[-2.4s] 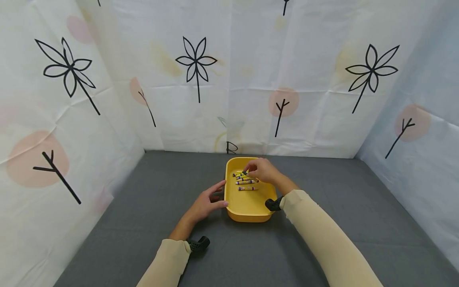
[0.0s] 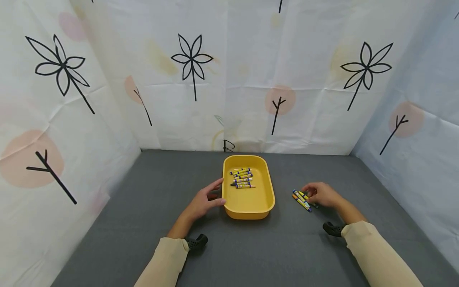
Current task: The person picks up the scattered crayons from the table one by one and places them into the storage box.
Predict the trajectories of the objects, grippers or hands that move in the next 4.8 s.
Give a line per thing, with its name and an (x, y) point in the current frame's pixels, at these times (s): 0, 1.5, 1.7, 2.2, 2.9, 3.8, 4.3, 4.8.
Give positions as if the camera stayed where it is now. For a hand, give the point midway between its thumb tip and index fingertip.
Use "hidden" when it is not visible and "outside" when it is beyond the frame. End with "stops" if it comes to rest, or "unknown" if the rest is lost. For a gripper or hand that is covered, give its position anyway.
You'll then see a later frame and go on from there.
yellow crayon: (308, 199) (281, 165) (274, 162) (257, 165) (246, 177) (242, 196) stops
right hand: (304, 198) (280, 163) (272, 160) (255, 164) (243, 177) (261, 167) (279, 174) (290, 186)

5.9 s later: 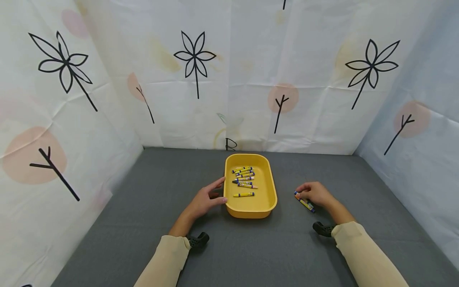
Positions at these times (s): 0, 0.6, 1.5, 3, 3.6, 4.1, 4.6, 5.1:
blue crayon in yellow wrapper: (305, 200) (304, 197) (289, 176) (245, 191) stops
right hand: (296, 196) (296, 192) (284, 169) (245, 171) (267, 164) (285, 178) (295, 191) (296, 201)

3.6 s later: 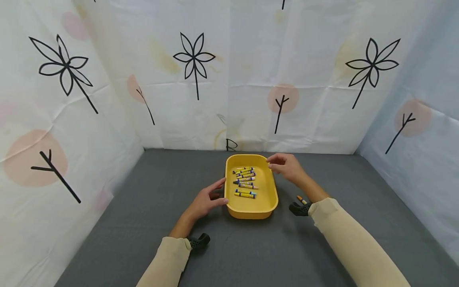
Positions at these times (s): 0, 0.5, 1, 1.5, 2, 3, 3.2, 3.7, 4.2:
orange crayon in yellow wrapper: (302, 200) (302, 200) (302, 200) (305, 205) (300, 199) (269, 171) (261, 173) (252, 177) (249, 188)
right hand: (267, 165) (285, 178) (296, 192) (297, 202) (293, 194) (261, 167) (253, 169) (243, 175) (244, 177)

